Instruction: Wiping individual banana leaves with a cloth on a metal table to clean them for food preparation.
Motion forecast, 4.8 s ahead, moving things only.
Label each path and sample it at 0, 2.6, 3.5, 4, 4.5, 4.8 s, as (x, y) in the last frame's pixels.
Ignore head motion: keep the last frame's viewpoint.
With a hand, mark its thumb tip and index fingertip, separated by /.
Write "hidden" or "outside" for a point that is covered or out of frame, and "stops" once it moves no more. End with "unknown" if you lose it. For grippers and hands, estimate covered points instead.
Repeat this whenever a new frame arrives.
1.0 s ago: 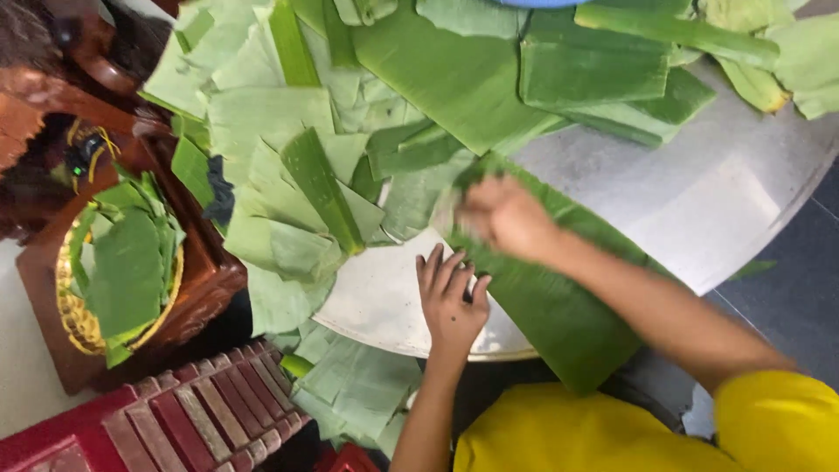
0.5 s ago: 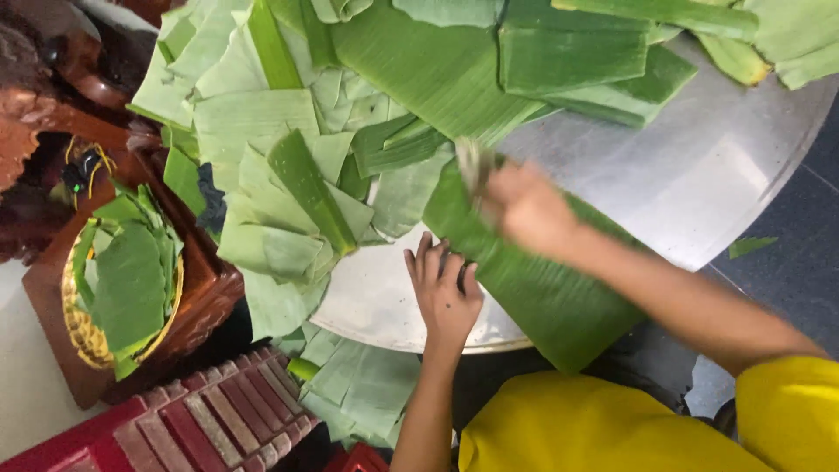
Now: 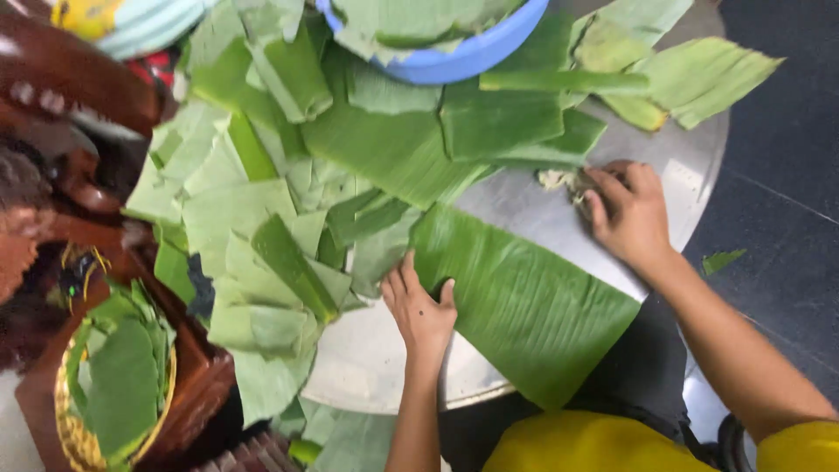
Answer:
small grey wiping cloth: (566, 185) (598, 206) (598, 206) (605, 195) (502, 230) (460, 297)
rectangular banana leaf with slit: hidden outside (451, 250) (466, 251) (459, 252) (459, 251)
right hand: (587, 193)/(586, 175) outside (598, 165)/(585, 152) (635, 204)/(616, 188) (537, 255)/(529, 253) (493, 296)/(486, 305)

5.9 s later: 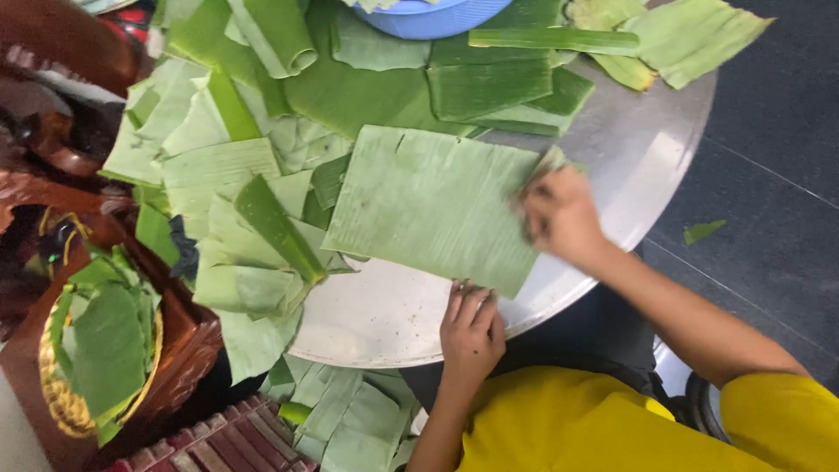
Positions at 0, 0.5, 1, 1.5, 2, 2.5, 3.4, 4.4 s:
small grey wiping cloth: (540, 181) (453, 224) (430, 222) (429, 170) (410, 259) (415, 252) (429, 152) (508, 249)
rectangular banana leaf with slit: (439, 210) (450, 211) (488, 219) (481, 221) (521, 237) (522, 239) (524, 246) (512, 200)
left hand: (492, 307)/(499, 296) (511, 310)/(513, 304) (460, 307)/(466, 290) (460, 309)/(466, 289) (451, 308)/(448, 299) (443, 312)/(441, 302) (420, 316)/(421, 309) (450, 297)/(441, 293)
right hand: (524, 217)/(523, 224) (472, 242)/(473, 241) (447, 238)/(445, 233) (430, 191)/(431, 188) (426, 264)/(426, 263) (413, 260)/(423, 261) (419, 192)/(425, 197) (521, 279)/(519, 271)

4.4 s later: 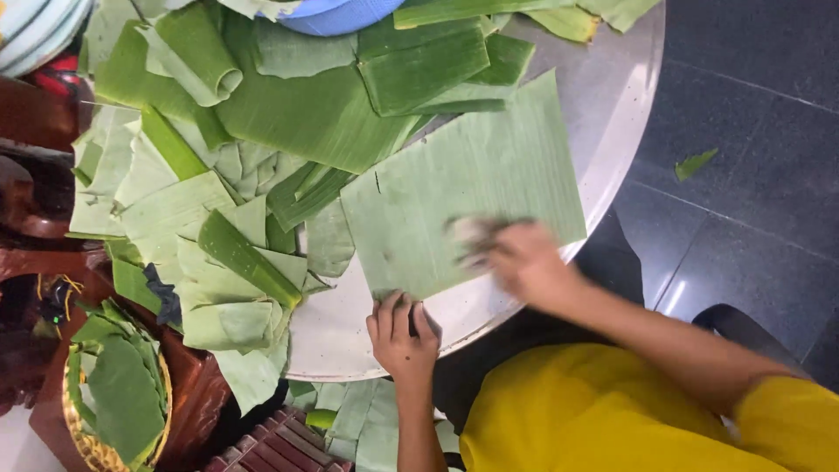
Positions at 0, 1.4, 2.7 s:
small grey wiping cloth: (473, 239) (571, 69) (431, 257)
rectangular banana leaf with slit: (465, 190) (460, 183) (385, 199)
left hand: (419, 303)/(411, 300) (392, 281)/(405, 282) (474, 316)/(453, 307)
right hand: (493, 266)/(490, 259) (578, 78)/(576, 74) (444, 256)/(447, 271)

